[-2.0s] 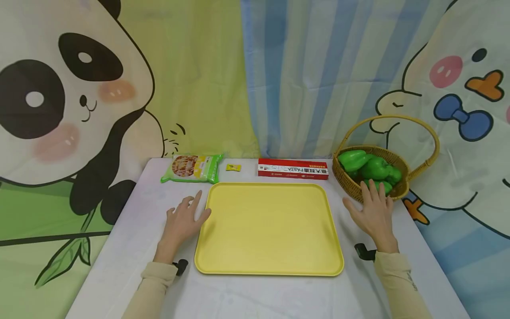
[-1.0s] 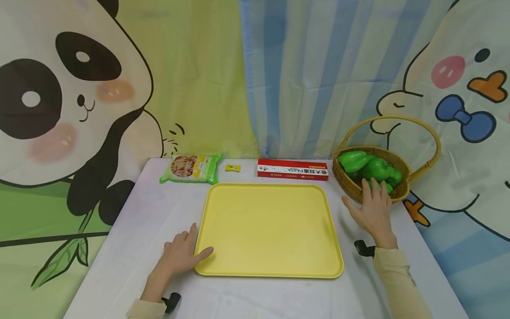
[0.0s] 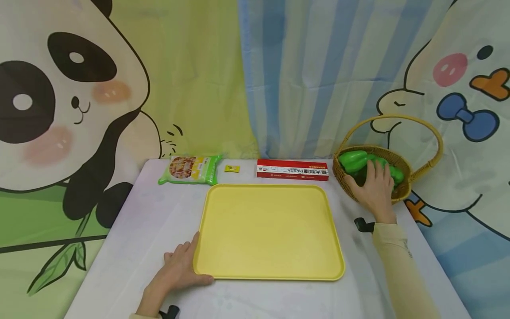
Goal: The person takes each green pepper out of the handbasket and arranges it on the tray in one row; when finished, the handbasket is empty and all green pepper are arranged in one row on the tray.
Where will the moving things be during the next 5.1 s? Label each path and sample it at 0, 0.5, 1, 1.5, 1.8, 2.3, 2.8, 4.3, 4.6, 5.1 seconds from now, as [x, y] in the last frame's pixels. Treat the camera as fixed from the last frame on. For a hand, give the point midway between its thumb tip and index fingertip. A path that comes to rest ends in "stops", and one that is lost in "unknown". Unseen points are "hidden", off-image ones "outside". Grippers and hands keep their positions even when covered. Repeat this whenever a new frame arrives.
green bell pepper: [354, 160] [354, 160] [351, 161] [350, 161] [352, 159] [338, 161] [288, 188] [215, 197] [211, 198] [211, 199]
right hand: [358, 168] [357, 163] [351, 160] [353, 162] [355, 159] [342, 167] [291, 191] [217, 199] [213, 199] [213, 200]

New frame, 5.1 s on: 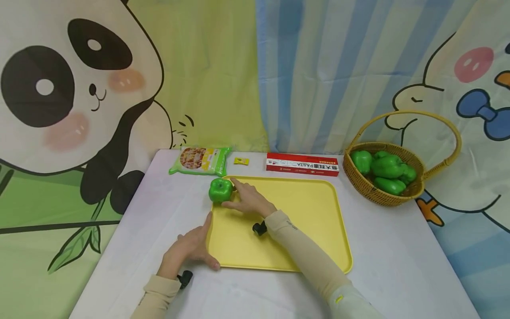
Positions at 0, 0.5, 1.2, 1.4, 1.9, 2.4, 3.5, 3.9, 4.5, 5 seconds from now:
green bell pepper: [388, 167] [388, 167] [388, 167] [388, 167] [389, 165] [389, 164] [359, 161] [331, 171] [299, 191] [289, 191]
right hand: [223, 191] [256, 186] [345, 171] [373, 167] [397, 162] [395, 164] [361, 159] [330, 171] [297, 189] [287, 189]

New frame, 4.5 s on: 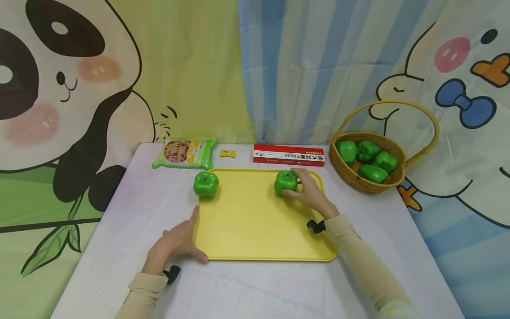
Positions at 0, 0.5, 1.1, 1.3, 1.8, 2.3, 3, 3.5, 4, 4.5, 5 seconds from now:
green bell pepper: [286, 183] [276, 183] [255, 184] [245, 185] [231, 186] stops
right hand: [284, 181] [275, 181] [253, 183] [242, 184] [228, 185] [226, 184] [227, 184] [248, 187] [278, 179] [307, 170] [342, 163]

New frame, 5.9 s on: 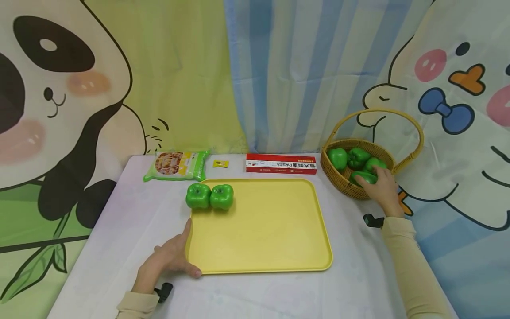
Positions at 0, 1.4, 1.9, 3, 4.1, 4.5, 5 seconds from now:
green bell pepper: [363, 178] [364, 179] [364, 178] [366, 170] [333, 174] [319, 179] [307, 189]
right hand: [364, 170] [367, 174] [367, 174] [371, 165] [333, 171] [317, 174] [298, 183]

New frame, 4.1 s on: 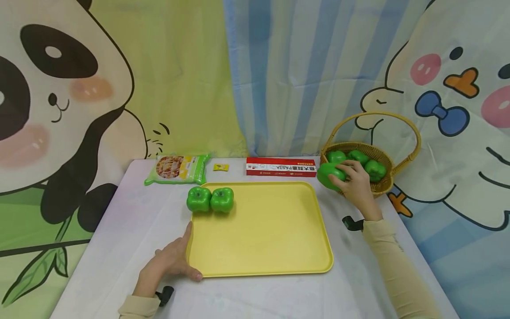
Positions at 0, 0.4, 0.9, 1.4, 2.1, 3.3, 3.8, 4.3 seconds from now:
green bell pepper: [332, 175] [319, 180] [307, 191] [293, 198] [288, 196] [256, 199] [244, 199] [243, 199]
right hand: [333, 173] [316, 176] [298, 185] [282, 197] [277, 197] [247, 200] [235, 200] [234, 200]

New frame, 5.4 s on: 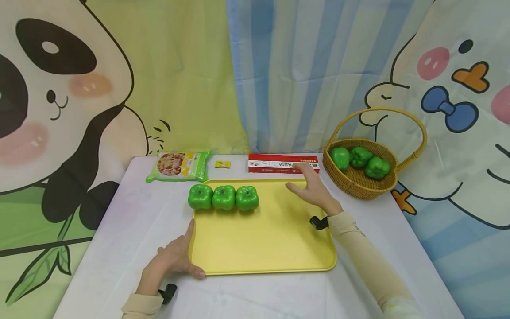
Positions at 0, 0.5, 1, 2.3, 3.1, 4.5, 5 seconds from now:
green bell pepper: [339, 158] [339, 158] [339, 157] [340, 157] [341, 158] [356, 157] [348, 157]
right hand: [287, 175] [319, 159] [333, 152] [336, 147] [338, 151] [360, 150] [349, 154]

